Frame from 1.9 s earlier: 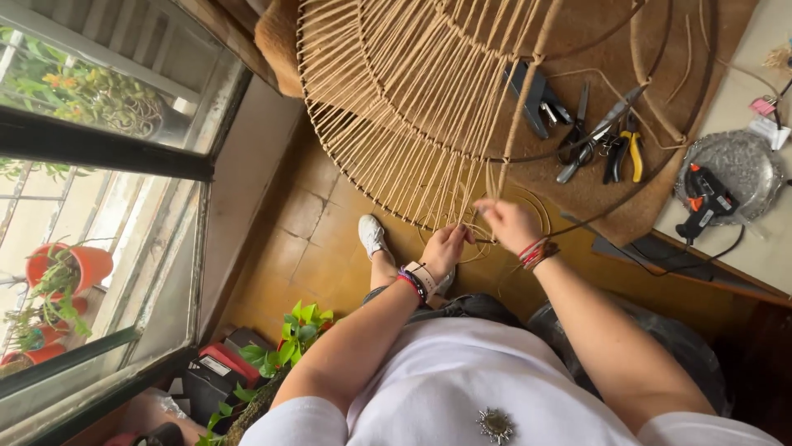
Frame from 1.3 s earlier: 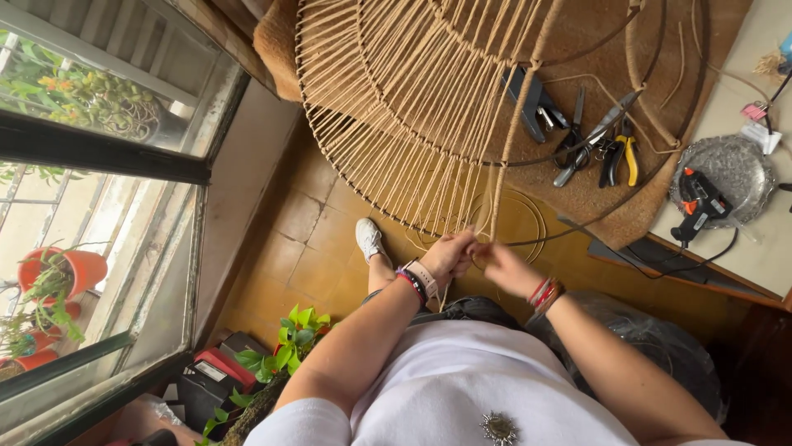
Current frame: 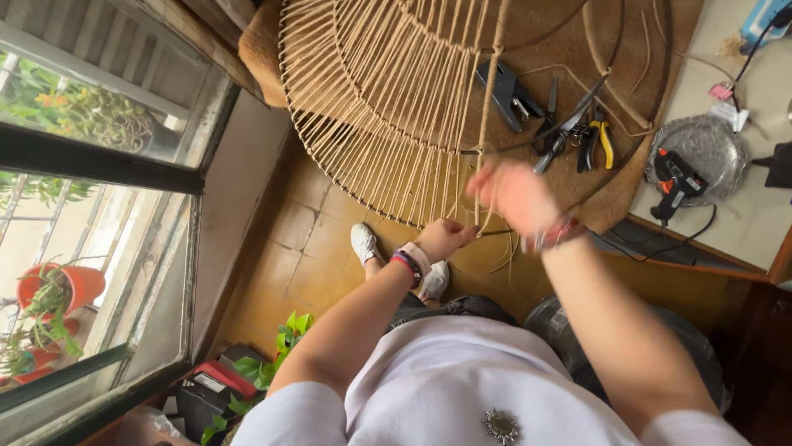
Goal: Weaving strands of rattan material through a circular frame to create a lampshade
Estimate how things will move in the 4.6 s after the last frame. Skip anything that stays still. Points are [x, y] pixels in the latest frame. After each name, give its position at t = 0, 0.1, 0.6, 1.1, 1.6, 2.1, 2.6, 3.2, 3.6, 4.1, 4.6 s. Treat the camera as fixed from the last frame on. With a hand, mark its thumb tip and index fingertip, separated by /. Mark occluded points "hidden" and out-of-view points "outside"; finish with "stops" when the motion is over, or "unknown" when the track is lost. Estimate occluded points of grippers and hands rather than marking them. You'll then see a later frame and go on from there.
long tan rattan strand: [490, 213] [510, 185] [503, 192] [494, 204] [487, 216] [470, 216] [467, 238] [461, 239] [499, 231] [494, 240] [486, 193]
left hand: [479, 230]/[468, 247] [467, 236]/[449, 247] [475, 234]/[453, 250] [474, 237]/[460, 242] [471, 231]/[457, 246] [477, 228]/[469, 248] [473, 225]/[472, 243] [462, 210]/[467, 242] [442, 240]/[451, 234] [451, 242]/[459, 244] [449, 237]/[454, 236]
right hand: [485, 195]/[473, 209] [558, 114]/[540, 120] [520, 142]/[509, 136] [509, 160]/[496, 165] [491, 191]/[488, 189] [492, 211]/[481, 219] [487, 234]/[474, 230] [486, 260]/[486, 256] [519, 171]/[496, 175] [482, 269]/[473, 252] [470, 289]/[469, 289]

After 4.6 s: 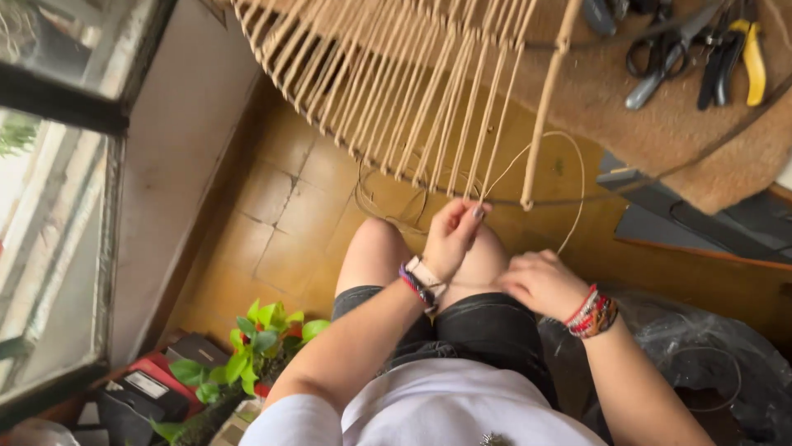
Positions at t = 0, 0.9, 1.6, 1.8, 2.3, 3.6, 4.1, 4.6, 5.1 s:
long tan rattan strand: [544, 136] [504, 172] [486, 291] [509, 261] [527, 273] [486, 269] [502, 257] [491, 285] [491, 273]
left hand: [479, 207]/[487, 206] [522, 141]/[527, 132] [490, 256]/[513, 283] [505, 282]/[480, 281] [512, 293]/[480, 290] [485, 261]/[473, 290] [489, 266]/[481, 298] [500, 291]/[479, 310] [500, 291]/[481, 304]
right hand: [504, 289]/[502, 290] [520, 173]/[508, 173] [520, 341]/[520, 352] [517, 296]/[501, 274] [520, 305]/[500, 281] [515, 315]/[504, 311] [514, 309]/[507, 304] [510, 306]/[513, 305] [513, 308]/[511, 299]

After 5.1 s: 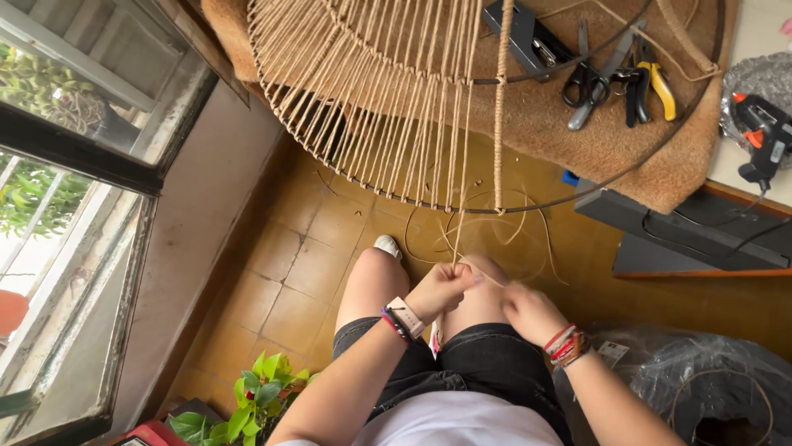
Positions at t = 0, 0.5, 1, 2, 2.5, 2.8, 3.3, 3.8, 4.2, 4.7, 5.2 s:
long tan rattan strand: [476, 269] [491, 264] [493, 267] [492, 279] [491, 285] [467, 263] [473, 239] [466, 286] [473, 197] [460, 144] [450, 71]
left hand: [483, 275]/[468, 290] [478, 274]/[465, 281] [478, 276]/[468, 282] [463, 270]/[451, 271] [464, 270]/[445, 275] [467, 266]/[463, 288] [448, 255]/[464, 264] [452, 258]/[463, 272] [458, 175]/[450, 186] [458, 243]/[453, 256] [442, 65]/[445, 54]
right hand: [502, 306]/[500, 300] [496, 285]/[479, 252] [484, 284]/[468, 265] [523, 261]/[496, 237] [529, 257]/[498, 231] [504, 297]/[498, 293] [538, 304]/[523, 293] [490, 297]/[490, 301] [547, 183]/[530, 184] [453, 108]/[452, 110] [448, 59]/[444, 64]

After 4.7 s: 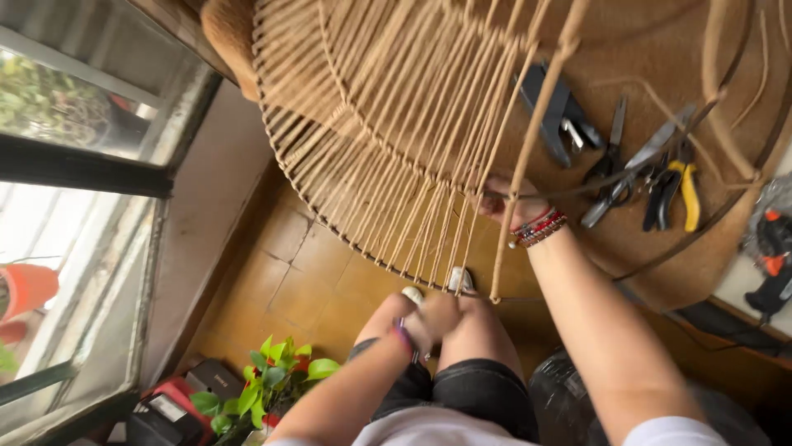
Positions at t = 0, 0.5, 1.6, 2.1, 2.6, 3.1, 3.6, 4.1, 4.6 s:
long tan rattan strand: [476, 223] [475, 153] [471, 341] [485, 367] [517, 297] [507, 292] [557, 278] [540, 289] [541, 283]
left hand: [462, 307]/[455, 319] [464, 166]/[469, 153] [485, 311]/[486, 338] [476, 335]/[493, 332] [454, 326]/[439, 313] [464, 326]/[455, 321] [455, 335]/[446, 308] [463, 346]/[448, 327] [453, 343]/[442, 316]
right hand: [474, 180]/[473, 183] [477, 119]/[471, 127] [488, 374]/[494, 363] [508, 304]/[492, 311] [542, 319]/[506, 325] [518, 334]/[475, 321] [558, 349]/[546, 382] [552, 334]/[526, 339] [545, 336]/[524, 320]

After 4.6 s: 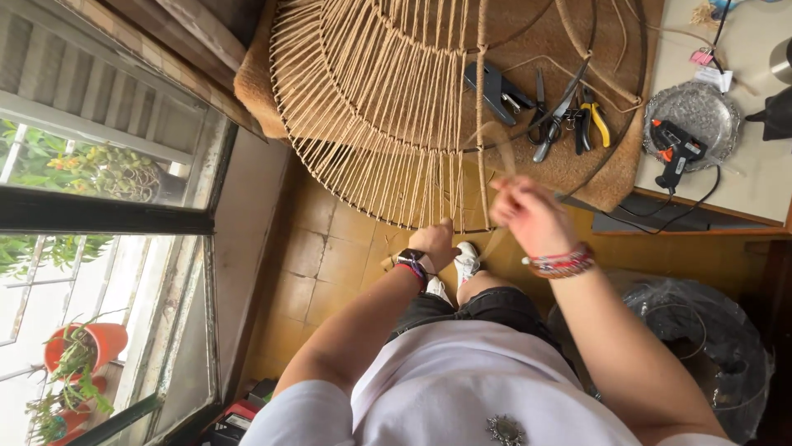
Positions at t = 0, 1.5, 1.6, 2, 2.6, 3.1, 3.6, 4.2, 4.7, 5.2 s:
long tan rattan strand: [505, 186] [463, 221] [461, 221] [471, 249] [479, 263] [472, 249] [480, 253] [500, 254] [467, 156] [462, 116]
left hand: [464, 255]/[452, 240] [457, 212]/[477, 237] [453, 214]/[479, 234] [464, 242]/[466, 238] [474, 224]/[487, 236] [463, 225]/[478, 230] [471, 229]/[475, 236] [456, 235]/[457, 199] [476, 180]/[464, 160] [472, 146]/[471, 145]
right hand: [509, 202]/[495, 197] [488, 199]/[468, 189] [484, 168]/[476, 169] [492, 238]/[490, 243] [496, 272]/[495, 280] [500, 270]/[494, 269] [495, 263]/[483, 261] [535, 246]/[520, 243] [468, 130]/[452, 136] [451, 115]/[445, 123]

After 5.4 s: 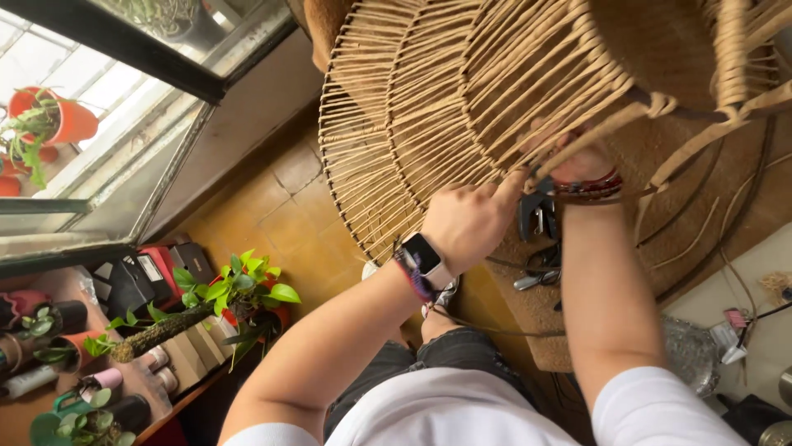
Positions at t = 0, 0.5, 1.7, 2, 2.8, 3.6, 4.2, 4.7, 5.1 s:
long tan rattan strand: [526, 161] [538, 170] [457, 313] [423, 312] [467, 291] [433, 313] [420, 299] [420, 315] [424, 307]
left hand: [511, 199]/[519, 181] [537, 172]/[529, 170] [410, 262]/[410, 275] [432, 287]/[438, 304] [432, 296]/[428, 281] [421, 295]/[436, 307] [422, 305]/[433, 317] [436, 310]/[443, 315] [428, 307]/[429, 320]
right hand: [513, 153]/[501, 160] [570, 182]/[560, 171] [496, 303]/[482, 313] [403, 363]/[399, 371] [472, 296]/[457, 280] [409, 344]/[405, 348] [408, 349]/[408, 361] [448, 324]/[434, 312] [425, 346]/[424, 351]

